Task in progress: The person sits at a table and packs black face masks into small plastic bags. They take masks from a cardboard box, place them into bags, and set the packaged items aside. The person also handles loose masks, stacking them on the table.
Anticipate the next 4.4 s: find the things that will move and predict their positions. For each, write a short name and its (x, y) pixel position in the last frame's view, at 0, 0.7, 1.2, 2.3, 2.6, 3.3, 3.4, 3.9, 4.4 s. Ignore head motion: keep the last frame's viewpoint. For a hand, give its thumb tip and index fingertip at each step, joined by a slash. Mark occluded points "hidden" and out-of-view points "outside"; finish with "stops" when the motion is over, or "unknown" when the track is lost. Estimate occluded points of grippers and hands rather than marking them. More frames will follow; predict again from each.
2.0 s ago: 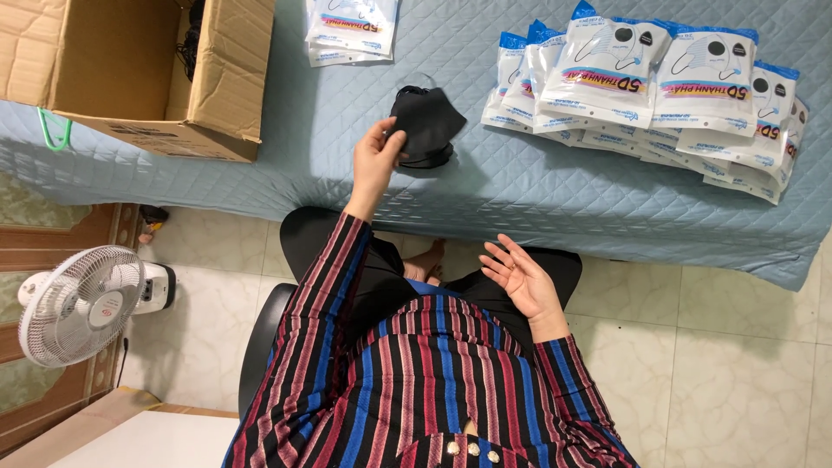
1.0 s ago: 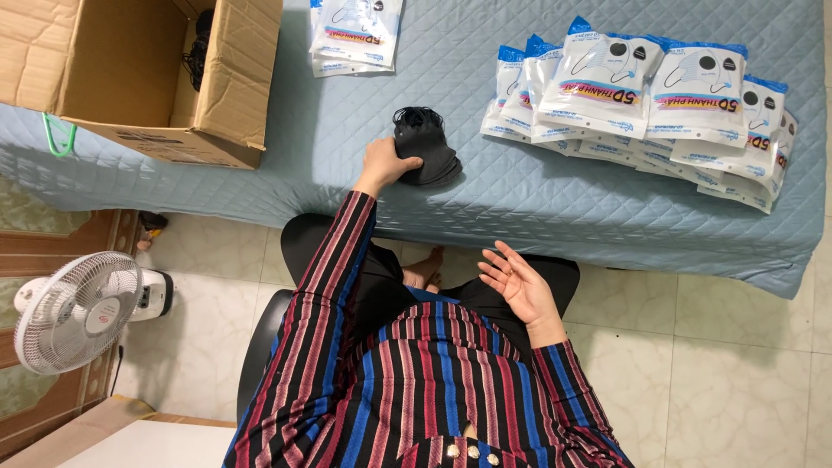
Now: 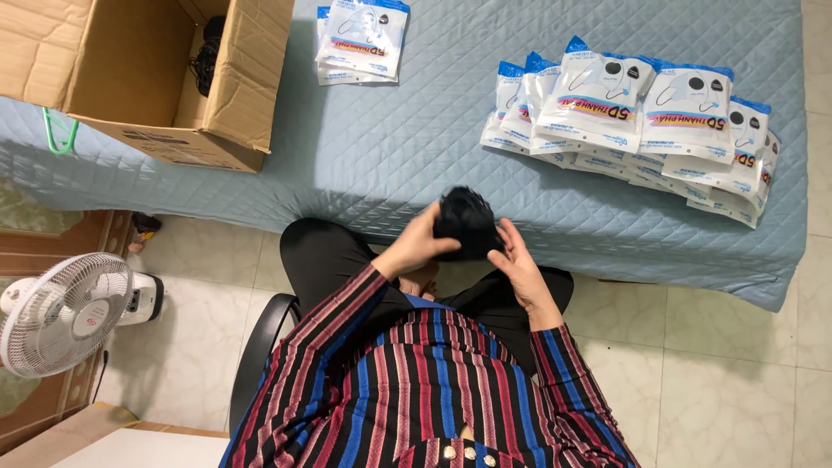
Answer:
small stack of black face masks: (465, 225) (456, 248) (440, 268) (327, 134) (323, 133) (324, 137) (326, 138) (342, 151) (413, 246)
white and blue plastic mask bag: (363, 36) (363, 36) (363, 36) (363, 36) (366, 32) (385, 66) (393, 82) (451, 154) (448, 190)
left hand: (465, 246)/(454, 210) (453, 252)/(428, 185) (447, 298)/(461, 235) (357, 145)/(336, 140) (356, 147)/(336, 139) (356, 147)/(336, 140) (355, 146)/(335, 140) (353, 150)/(329, 135) (408, 247)/(404, 224)
right hand: (490, 252)/(505, 218) (471, 251)/(470, 240) (454, 273)/(449, 262) (379, 90)/(379, 65) (375, 74)/(380, 38) (402, 100)/(404, 99) (412, 114)/(417, 115) (436, 183)/(446, 187) (427, 226)/(436, 231)

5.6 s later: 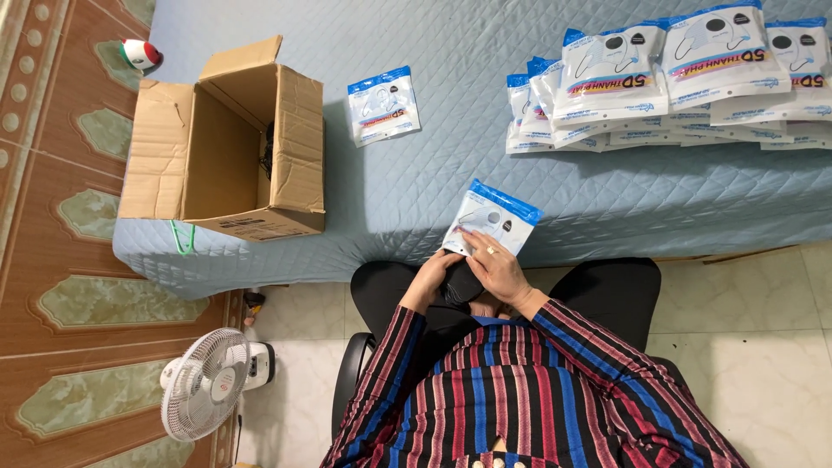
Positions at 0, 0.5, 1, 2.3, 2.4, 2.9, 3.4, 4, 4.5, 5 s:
small stack of black face masks: (462, 277) (470, 271) (477, 272) hidden hidden hidden hidden hidden hidden hidden
white and blue plastic mask bag: (491, 222) (484, 226) (483, 225) (499, 204) (527, 187) (686, 59) (694, 74) stops
left hand: (464, 251)/(460, 252) (460, 260)/(463, 246) (469, 244)/(461, 233) (471, 261)/(470, 254) (452, 264)/(454, 252) (432, 273)/(433, 262) (355, 250)/(357, 240) (240, 136)/(233, 131) (282, 138)/(265, 155) (293, 146)/(269, 159)
right hand: (463, 256)/(473, 262) (472, 254)/(483, 259) (464, 260)/(476, 263) (508, 230)/(520, 220) (542, 214)/(559, 203) (721, 70)/(728, 65) unknown

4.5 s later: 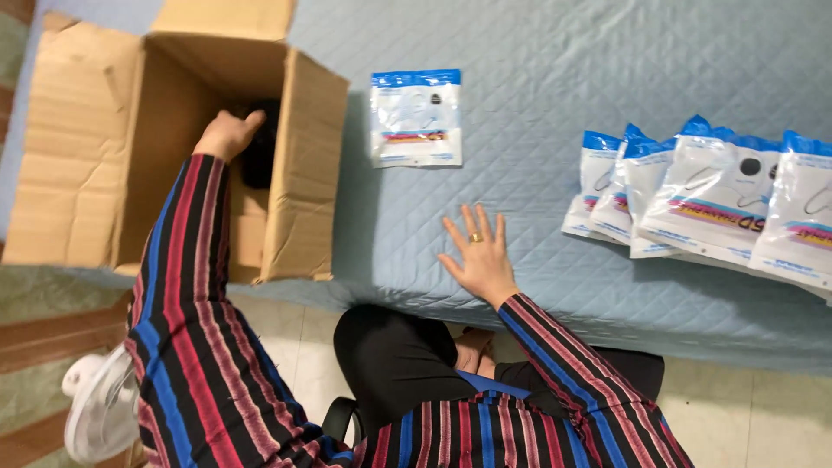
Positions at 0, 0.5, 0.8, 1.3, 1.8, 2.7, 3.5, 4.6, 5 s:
large bundle of black face masks: (261, 143) (257, 143) (260, 135) (228, 133) outside (565, 433) (563, 394) (565, 368) (563, 384)
left hand: (266, 116)/(235, 127) (280, 130)/(241, 135) (284, 129)/(250, 128) (239, 114)/(219, 102) (385, 346)/(358, 287) (481, 365)/(484, 329) (513, 370)/(498, 340) (512, 357)/(496, 325) (503, 356)/(493, 328)
right hand: (438, 258)/(444, 220) (435, 258)/(441, 221) (435, 258)/(440, 221) (435, 260)/(440, 221) (444, 255)/(449, 223) (551, 373)/(546, 340) (557, 361)/(527, 331) (558, 350)/(528, 315) (536, 352)/(521, 310)

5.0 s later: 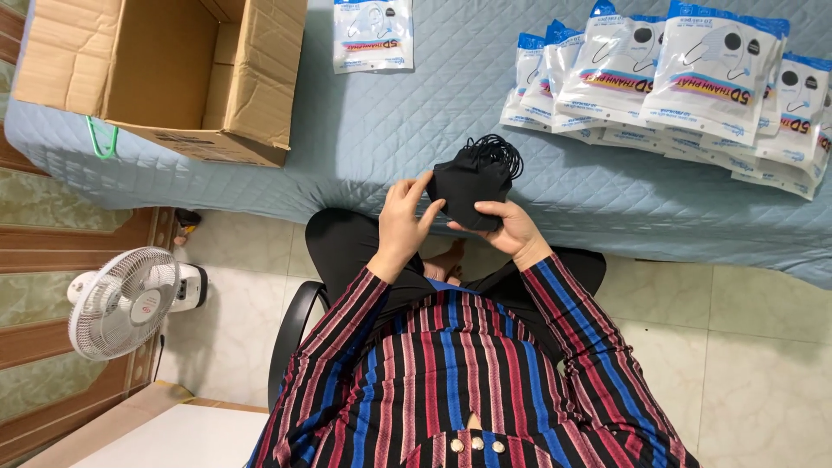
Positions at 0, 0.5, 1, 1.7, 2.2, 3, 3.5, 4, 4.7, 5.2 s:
large bundle of black face masks: (473, 185) (473, 191) (477, 188) (527, 182) (519, 182) (483, 197) (482, 202) (499, 200) (531, 201) (534, 206)
single black face mask: hidden (460, 197) (458, 194) (430, 132) (430, 152) (425, 142) (425, 142) (425, 142) (425, 142) hidden
single black face mask: hidden hidden hidden hidden hidden hidden (466, 207) (432, 190) (414, 157) (427, 153)
left hand: (441, 200)/(430, 172) (436, 198)/(426, 195) (431, 194)/(430, 186) (397, 145)/(400, 136) (404, 157)/(401, 148) (454, 208)/(444, 179) (446, 207)/(438, 199) (406, 191)/(401, 184) (388, 161)/(385, 151) (407, 155)/(403, 145)
right hand: (475, 208)/(466, 180) (474, 211)/(465, 186) (484, 207)/(475, 182) (528, 200)/(522, 180) (531, 197)/(516, 181) (488, 217)/(482, 194) (483, 220)/(478, 198) (499, 220)/(494, 200) (535, 222)/(530, 202) (536, 225)/(532, 204)

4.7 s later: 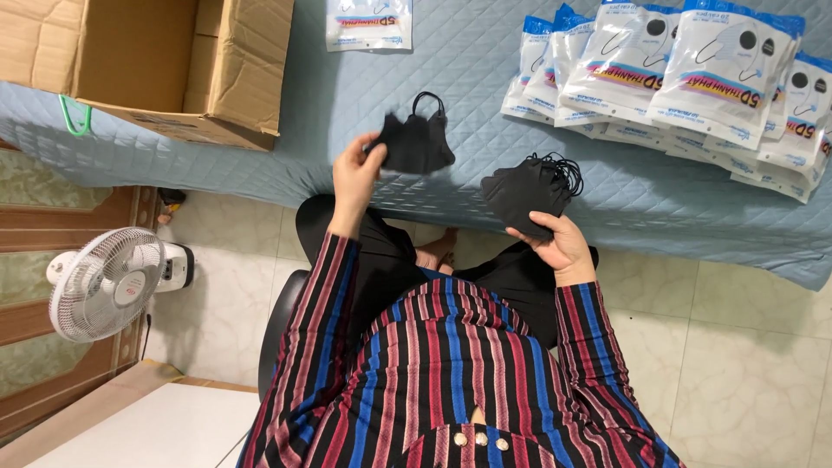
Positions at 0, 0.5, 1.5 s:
single black face mask: (410, 146) (422, 140) (425, 140)
left hand: (382, 149)/(379, 137) (402, 142)/(398, 131) (394, 136)/(389, 126)

